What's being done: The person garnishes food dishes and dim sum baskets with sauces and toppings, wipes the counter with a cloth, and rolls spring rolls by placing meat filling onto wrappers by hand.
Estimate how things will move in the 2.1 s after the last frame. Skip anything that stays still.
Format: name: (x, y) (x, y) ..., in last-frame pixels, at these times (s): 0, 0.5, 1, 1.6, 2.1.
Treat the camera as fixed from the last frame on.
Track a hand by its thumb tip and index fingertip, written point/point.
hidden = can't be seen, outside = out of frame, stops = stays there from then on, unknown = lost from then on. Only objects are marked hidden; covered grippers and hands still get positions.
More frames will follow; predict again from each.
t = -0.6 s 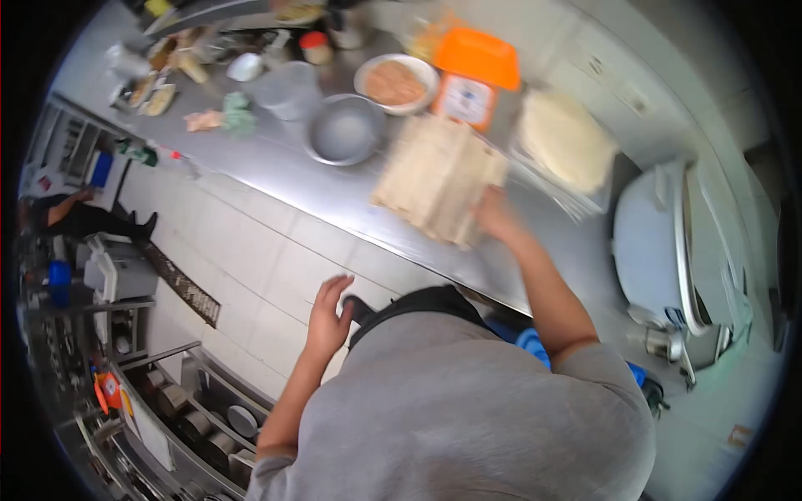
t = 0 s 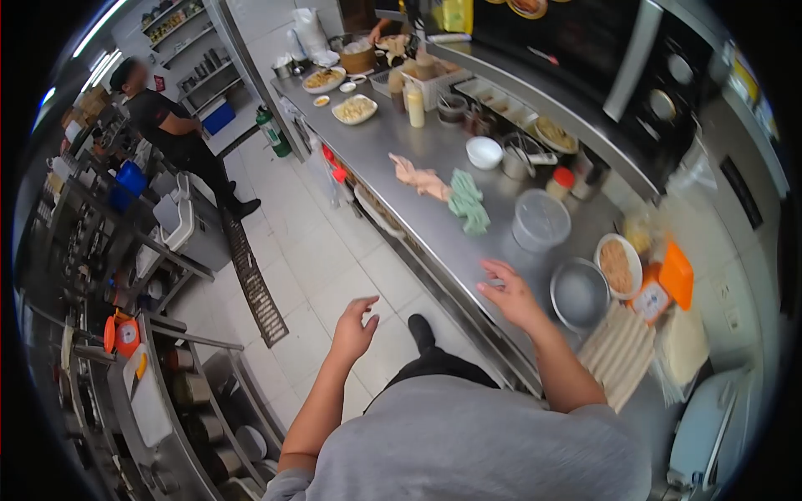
pink and green cleaning cloths: (447, 192) (391, 153) (327, 138) (346, 145) (395, 157)
left hand: (375, 320)/(374, 301) (287, 343)/(285, 349) (312, 109)/(324, 122) (273, 112)/(284, 118) (259, 158)/(265, 162)
right hand: (480, 284)/(485, 259) (377, 160)/(386, 150) (322, 132)/(327, 125) (337, 134)/(349, 125) (382, 149)/(398, 133)

